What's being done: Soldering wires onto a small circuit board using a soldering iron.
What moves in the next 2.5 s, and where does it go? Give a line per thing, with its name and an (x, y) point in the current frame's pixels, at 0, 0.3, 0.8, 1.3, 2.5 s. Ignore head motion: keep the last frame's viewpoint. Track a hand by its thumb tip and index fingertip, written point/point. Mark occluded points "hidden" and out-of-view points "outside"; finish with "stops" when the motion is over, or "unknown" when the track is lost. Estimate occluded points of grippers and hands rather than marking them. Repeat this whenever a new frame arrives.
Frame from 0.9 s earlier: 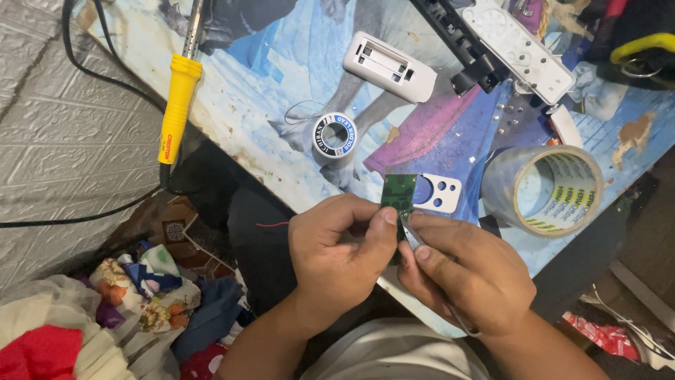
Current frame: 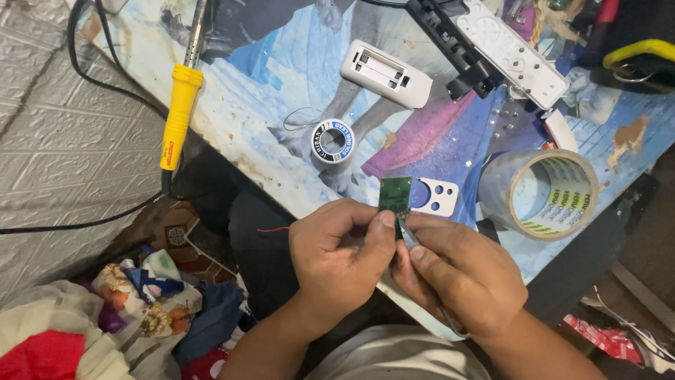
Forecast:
right hand: (400, 258)/(417, 246) (405, 260)/(415, 240) (410, 248)/(414, 266) (401, 262)/(416, 248) (397, 256)/(416, 250)

